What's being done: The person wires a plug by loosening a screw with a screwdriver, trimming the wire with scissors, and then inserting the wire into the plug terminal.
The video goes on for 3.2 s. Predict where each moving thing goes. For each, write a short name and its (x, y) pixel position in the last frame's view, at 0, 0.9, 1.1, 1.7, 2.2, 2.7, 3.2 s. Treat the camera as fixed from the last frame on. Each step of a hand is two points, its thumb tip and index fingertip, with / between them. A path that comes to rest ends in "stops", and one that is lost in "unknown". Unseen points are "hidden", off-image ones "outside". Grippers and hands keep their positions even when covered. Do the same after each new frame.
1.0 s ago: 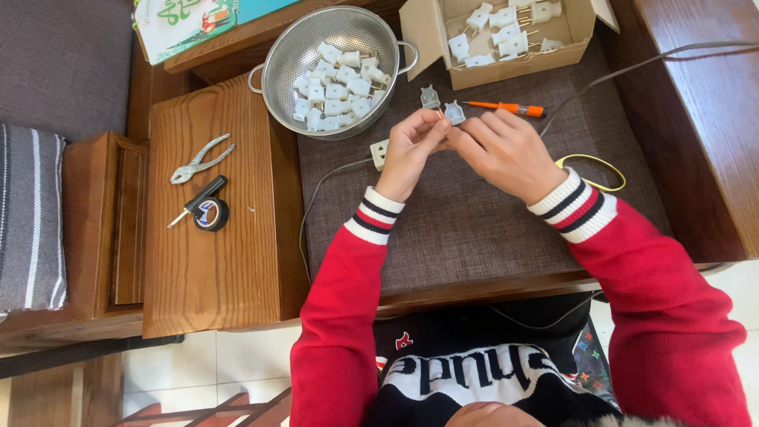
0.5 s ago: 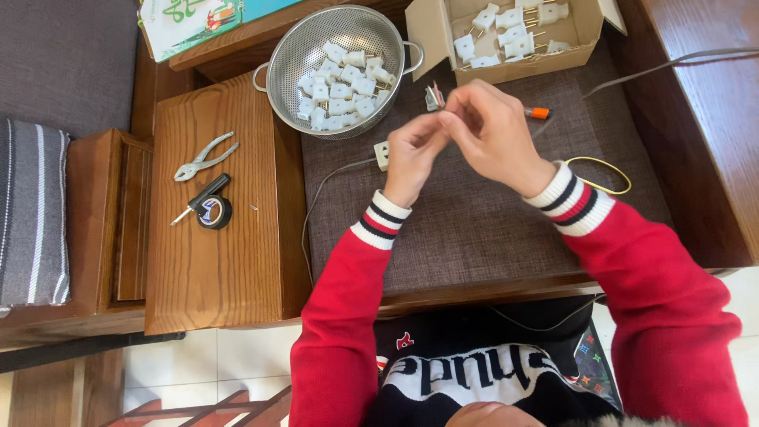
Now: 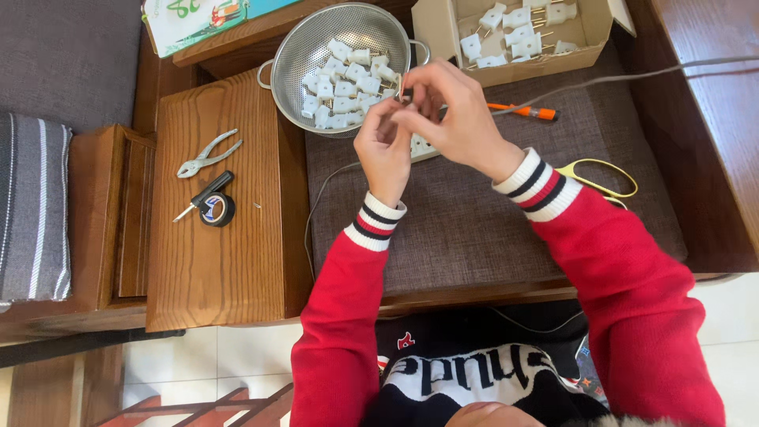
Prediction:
gray electrical cord with stripped wire ends: (569, 87) (596, 99) (599, 110) (591, 110) (588, 108) (588, 102) (605, 135)
left hand: (410, 113)/(403, 106) (444, 122)/(429, 121) (424, 111)/(436, 115) (433, 119)/(444, 120) (437, 120)/(446, 128) (426, 112)/(436, 113) (480, 236)/(465, 245)
right hand: (395, 111)/(404, 92) (434, 99)/(433, 95) (437, 108)/(442, 103) (443, 135)/(451, 139) (448, 156)/(449, 153) (441, 142)/(444, 126) (471, 232)/(479, 241)

